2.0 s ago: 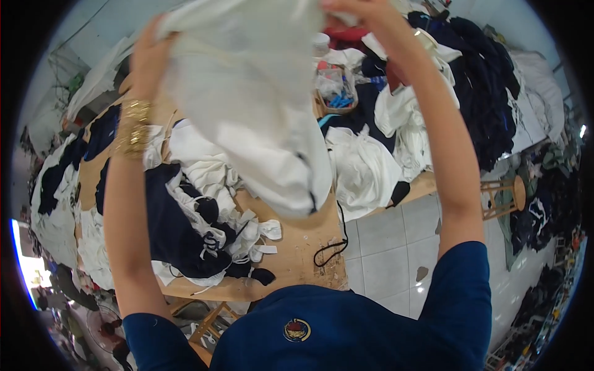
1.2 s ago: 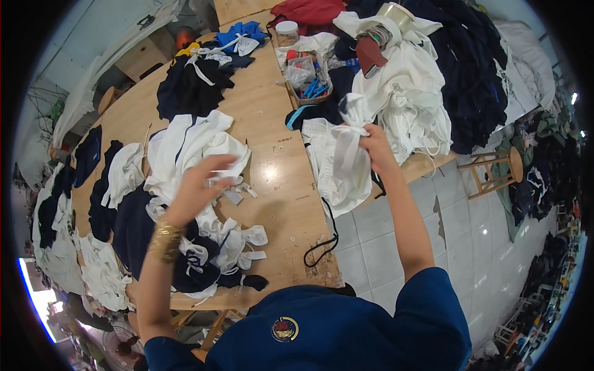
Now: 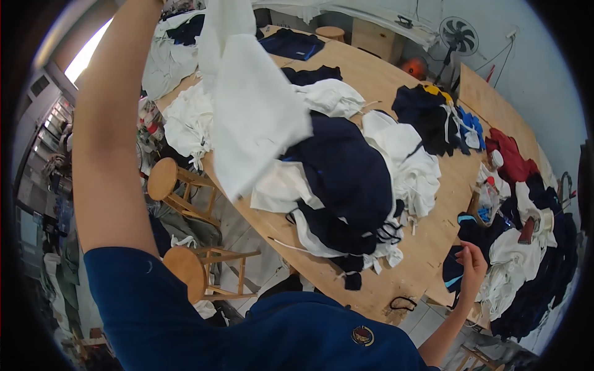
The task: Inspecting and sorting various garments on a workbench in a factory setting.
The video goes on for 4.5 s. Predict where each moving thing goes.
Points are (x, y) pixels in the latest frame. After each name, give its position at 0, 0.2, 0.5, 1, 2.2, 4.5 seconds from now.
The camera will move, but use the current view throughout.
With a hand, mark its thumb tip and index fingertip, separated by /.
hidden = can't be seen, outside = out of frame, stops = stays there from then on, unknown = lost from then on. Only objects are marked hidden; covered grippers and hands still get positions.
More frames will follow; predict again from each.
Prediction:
plain white garment: (251, 107) (196, 55) (202, 65) hidden hidden hidden
white pants with navy stripe: hidden hidden hidden (510, 257) (486, 261) (457, 309)
white drawstring shorts with navy mark: hidden hidden hidden hidden (502, 284) (458, 235)
left hand: outside outside (182, 71)/(175, 63) (177, 146)/(175, 140) (466, 264)/(468, 252) (443, 305)/(438, 312)
right hand: (467, 248)/(463, 243) (441, 238)/(438, 235) (433, 259)/(433, 256) (496, 276)/(496, 277) (503, 285)/(502, 286) (507, 143)/(507, 132)

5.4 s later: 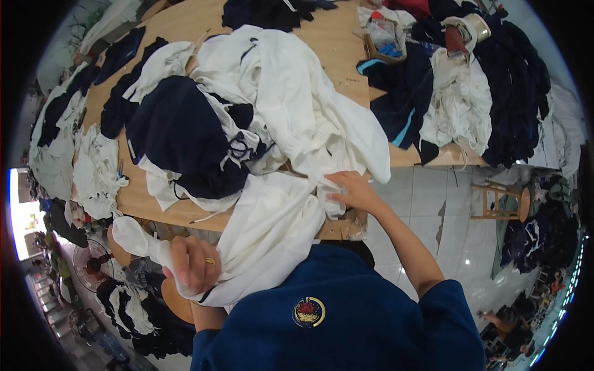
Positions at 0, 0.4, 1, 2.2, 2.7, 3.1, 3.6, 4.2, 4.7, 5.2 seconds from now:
white pants with navy stripe: (265, 232) (269, 229) (273, 224) (275, 213) (276, 219) (281, 216) (287, 218) (286, 220) (275, 227) (263, 222)
white drawstring shorts with navy mark: (320, 125) (321, 120) (312, 123) (296, 123) (301, 131) (331, 84) (325, 87) (315, 83) (324, 53) outside
left hand: (160, 273)/(181, 283) (173, 269)/(195, 269) (192, 277)/(214, 274) (211, 250)/(239, 244) (213, 255)/(240, 248) (212, 252)/(241, 248) (209, 251)/(233, 247) (222, 256)/(247, 250) (238, 254)/(259, 243) (245, 233)/(247, 225)
right hand: (334, 189)/(333, 167) (350, 97)/(349, 90) (340, 163)/(339, 150) (327, 174)/(314, 167) (325, 164)/(318, 162) (328, 11)/(324, 1) (337, 126)/(329, 116) (371, 114)/(373, 95) outside unknown

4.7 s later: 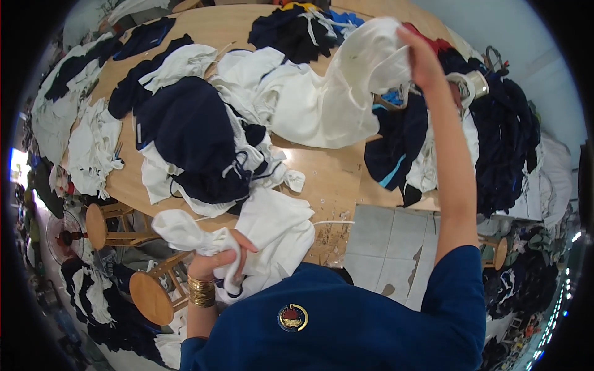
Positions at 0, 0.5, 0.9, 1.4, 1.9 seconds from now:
white pants with navy stripe: (269, 237) (252, 234) (254, 228) (239, 229) (290, 218)
white drawstring shorts with navy mark: (339, 93) (295, 9) (206, 13) (113, 81) (209, 39)
white garment: hidden hidden hidden (435, 97) (460, 149)
left hand: (231, 254)/(250, 249) (233, 241)/(236, 234) (243, 242)/(248, 228) (232, 240)/(240, 234) (246, 195)/(253, 204)

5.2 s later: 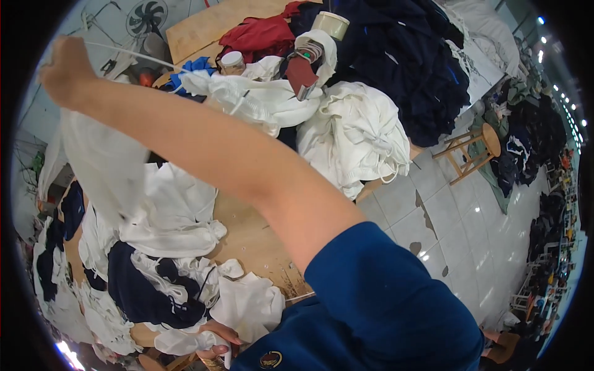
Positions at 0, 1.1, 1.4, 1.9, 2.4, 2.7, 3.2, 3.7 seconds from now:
white pants with navy stripe: (243, 308) (217, 317) (216, 315) (234, 306) (243, 307) (245, 308) (233, 315) (248, 307)
white drawstring pants: (107, 167) (156, 177) stops
white drawstring shorts with navy stripe: (260, 100) (266, 133) (196, 122) (138, 213) (153, 222) (153, 222) (153, 222) hidden
white garment with navy stripe: (360, 125) (360, 125) (360, 125) (360, 125) (355, 117) (372, 67) (202, 151) (148, 220)
left hand: (224, 334)/(239, 329) (228, 349)/(240, 342) (227, 347)/(239, 341) (232, 352)/(246, 346) (235, 346)/(249, 339) (238, 346)/(249, 338) (244, 350)/(257, 343) (234, 346)/(246, 337)
right hand: (47, 78)/(53, 75) (234, 178)/(228, 172) (122, 95)/(121, 81) (172, 239)/(159, 237) (374, 141)/(386, 126) (411, 53)/(405, 49) unknown

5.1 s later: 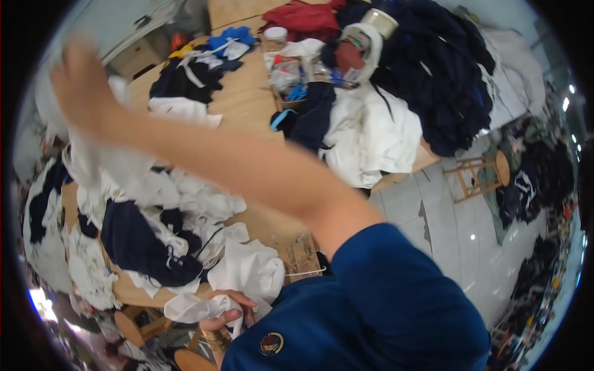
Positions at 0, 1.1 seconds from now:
white pants with navy stripe: (246, 276) (286, 291)
white garment with navy trim: (104, 153) (208, 176)
white garment: (382, 128) (483, 165)
left hand: (252, 322)/(266, 312) (275, 320)/(285, 309)

